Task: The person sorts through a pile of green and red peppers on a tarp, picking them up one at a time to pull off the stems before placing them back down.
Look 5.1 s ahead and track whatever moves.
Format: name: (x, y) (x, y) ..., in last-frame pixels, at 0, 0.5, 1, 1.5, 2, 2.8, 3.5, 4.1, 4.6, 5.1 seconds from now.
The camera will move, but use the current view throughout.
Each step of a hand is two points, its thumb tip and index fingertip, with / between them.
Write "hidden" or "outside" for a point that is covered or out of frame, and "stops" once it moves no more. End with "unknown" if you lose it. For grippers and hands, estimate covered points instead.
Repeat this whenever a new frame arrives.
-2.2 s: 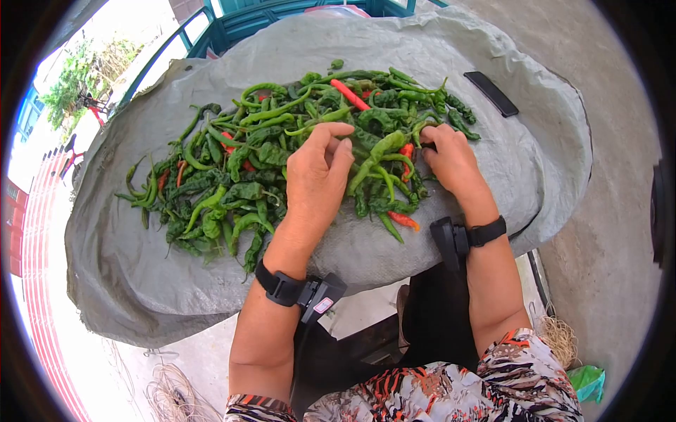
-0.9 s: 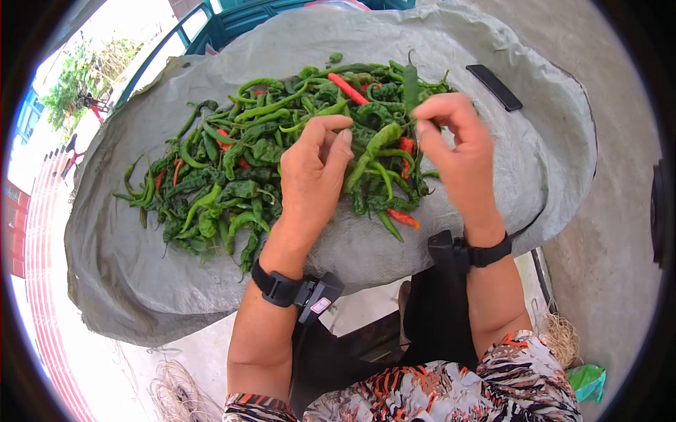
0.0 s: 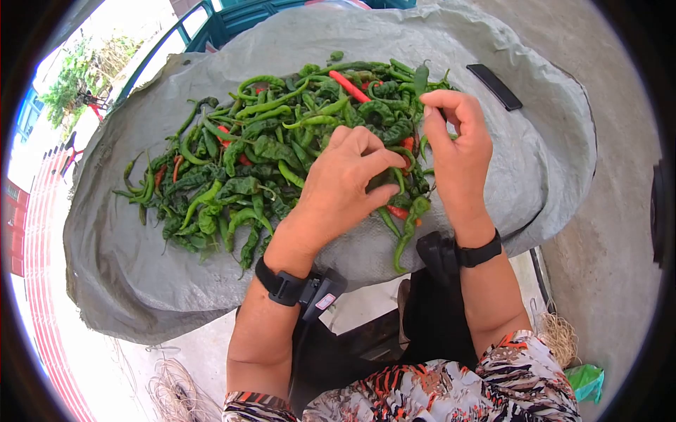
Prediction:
short dark green pepper: (420, 79) (417, 81) (425, 78) (436, 80) (434, 85) (433, 112) (433, 112) (433, 112) hidden hidden
bumpy light green pepper: (410, 227) (410, 227) (407, 238) (428, 215) (386, 191) (265, 132) stops
long smooth green pepper: hidden hidden hidden (372, 157) (372, 157) (372, 157) (387, 177) (337, 134) (389, 75) (419, 100)
left hand: (390, 193)/(400, 164) (383, 180)/(395, 156) (405, 212)/(422, 199) (415, 220)/(440, 194) (318, 120)/(300, 83) (360, 131)/(368, 138) (373, 173)/(385, 154) (309, 118)/(307, 110) (324, 117)/(321, 109) (366, 153)/(368, 144)
right hand: (430, 113)/(428, 101) (427, 111)/(424, 101) (434, 107)/(433, 98) (446, 104)/(445, 96) (452, 103)/(456, 89) (450, 95)/(447, 88) (437, 112)/(438, 93) (361, 171)/(360, 139) (413, 119)/(411, 108) (422, 118)/(418, 104)

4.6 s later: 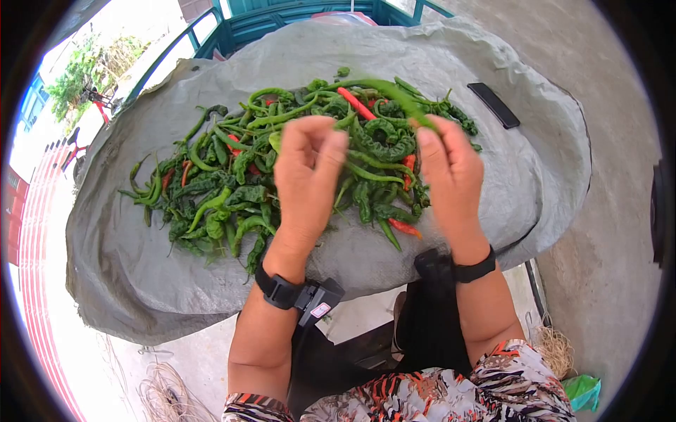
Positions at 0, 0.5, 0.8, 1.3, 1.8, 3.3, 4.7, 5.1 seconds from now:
long smooth green pepper: (396, 96) (423, 120) (423, 120) (423, 120) (423, 120) (423, 120) hidden hidden
long tapered green pepper: (382, 165) (391, 163) (340, 160) (316, 152) (412, 91) (458, 131) hidden hidden
broad wrinkled dark green pepper: hidden hidden hidden hidden hidden (413, 174) (381, 133) (436, 118)
stubby wrinkled green pepper: hidden hidden hidden hidden hidden hidden (365, 192) (379, 186)
left hand: (335, 133)/(331, 125) (371, 168)/(373, 160) (315, 139)/(313, 128) (264, 131)/(274, 127) (352, 143)/(339, 133) (383, 197)/(399, 166) (351, 141)/(340, 124) (382, 194)/(383, 175)
right hand: (416, 137)/(414, 127) (424, 137)/(421, 124) (370, 179)/(366, 144) (370, 167)/(365, 151) (442, 123)/(434, 117) (509, 119)/(506, 113) (430, 130)/(413, 125) (482, 120)/(475, 109)

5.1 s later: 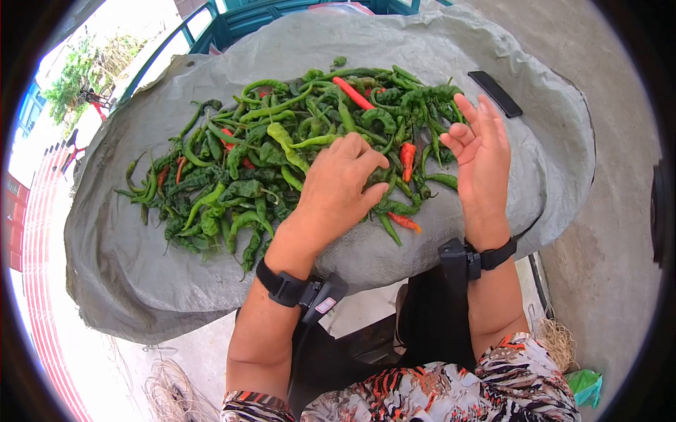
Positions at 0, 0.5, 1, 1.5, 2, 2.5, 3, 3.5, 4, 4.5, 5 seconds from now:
stubby wrinkled green pepper: (377, 177) (358, 157) (375, 145) (357, 147) (348, 141) (369, 151) (424, 117) hidden hidden hidden hidden
small wrinkled green pepper: (396, 207) (396, 207) (396, 207) (396, 207) (396, 207) (396, 207) (400, 208) (390, 160) (383, 155) (386, 137) (419, 112)
left hand: (381, 185)/(381, 166) (375, 157)/(367, 146) (382, 156)/(378, 136) (359, 158)/(366, 130) (354, 148)/(350, 117) (375, 166)/(374, 122) (394, 203)/(410, 168) (386, 170)/(382, 152) (387, 168)/(380, 140) (359, 144)/(357, 143) (381, 187)/(387, 158)
right hand: (484, 108)/(477, 96) (390, 145)/(379, 127) (396, 144)/(390, 126) (405, 139)/(403, 124) (391, 154)/(388, 140) (404, 129)/(391, 135) (464, 107)/(464, 94) (423, 122)/(413, 111) (400, 137)/(396, 125) (417, 126)/(415, 109) (442, 114)/(441, 96)

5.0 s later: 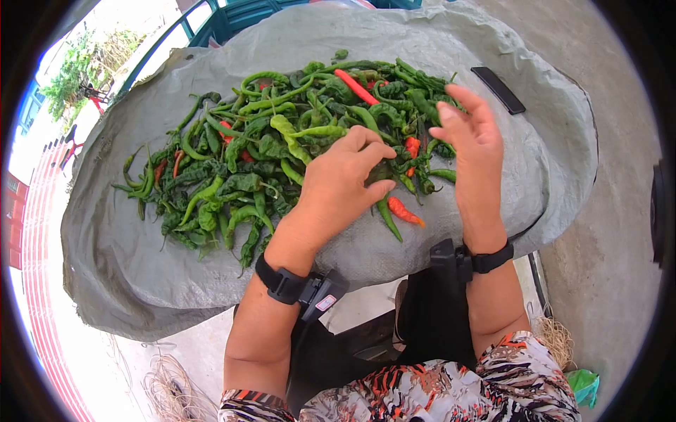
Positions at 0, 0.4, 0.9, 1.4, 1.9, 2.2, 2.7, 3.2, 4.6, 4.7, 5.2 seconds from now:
hooked green pepper: hidden hidden hidden (375, 163) (377, 167) (369, 157) (396, 156) (431, 109) (432, 129) (432, 129) hidden
crinkled green pepper: hidden hidden hidden hidden hidden hidden hidden (372, 163) (373, 153) (376, 155) (406, 125)
left hand: (383, 181)/(390, 153) (376, 180)/(378, 160) (372, 183)/(378, 164) (373, 178)/(373, 148) (369, 177)/(373, 156) (365, 164)/(367, 144) (376, 154)/(371, 147) (382, 168)/(378, 153) (361, 130)/(351, 140) (365, 131)/(355, 139) (364, 131)/(357, 136)
right hand: (447, 108)/(446, 90) (401, 136)/(393, 127) (389, 153)/(379, 145) (396, 144)/(388, 136) (393, 147)/(385, 139) (404, 138)/(397, 125) (390, 164)/(382, 141) (426, 116)/(423, 103) (453, 111)/(456, 94) (438, 115)/(436, 98) (401, 137)/(399, 110)

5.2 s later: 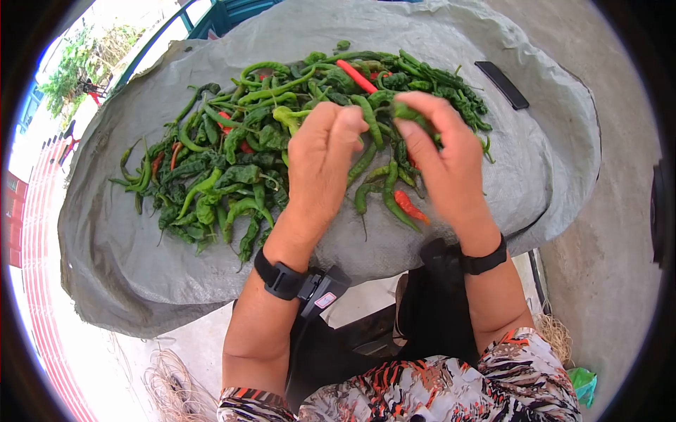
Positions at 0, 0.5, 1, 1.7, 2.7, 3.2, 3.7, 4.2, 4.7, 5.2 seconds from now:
wavy green pepper: (392, 202) (392, 202) (402, 211) (392, 136) (394, 157) (394, 157) (394, 157) (394, 157) (394, 157) hidden
long curved light green pepper: hidden (403, 175) (403, 175) (403, 175) (396, 180) (383, 132) (367, 113) (399, 98) (412, 84) (394, 92)
small orange-red pepper: (410, 207) (410, 207) (419, 213) hidden (424, 199) stops
left hand: (368, 121)/(361, 127) (379, 174)/(387, 144) (385, 184)/(390, 161) (369, 120)/(368, 127) (382, 187)/(387, 170) (380, 143)/(376, 125) (365, 126)/(360, 108) (368, 129)/(371, 110) (383, 146)/(384, 136) (393, 188)/(394, 166)
right hand: (406, 128)/(404, 100) (416, 123)/(411, 105) (411, 127)/(404, 116) (382, 148)/(379, 122) (414, 124)/(415, 101) (390, 141)/(388, 113) (399, 123)/(394, 122) (443, 100)/(432, 110) (452, 96)/(442, 97) (425, 116)/(420, 107)

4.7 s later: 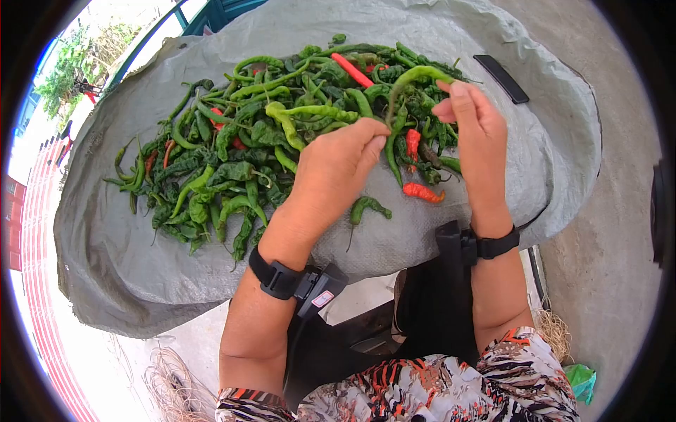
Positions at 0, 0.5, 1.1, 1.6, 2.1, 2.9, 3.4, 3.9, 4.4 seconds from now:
long curved light green pepper: (410, 76) (391, 84) stops
left hand: (379, 140)/(381, 130) (391, 183)/(391, 161) (388, 196)/(401, 176) (378, 178)/(392, 151) (386, 180)/(391, 158) (379, 179)/(387, 163) (375, 177)/(386, 163) (375, 180)/(387, 169) (372, 177)/(389, 170)
right hand: (452, 89)/(441, 90) (423, 110)/(418, 99) (421, 109)/(411, 102) (417, 112)/(407, 105) (415, 114)/(405, 107) (409, 117)/(400, 109) (405, 120)/(396, 112) (399, 127)/(392, 120) (395, 132)/(386, 126)

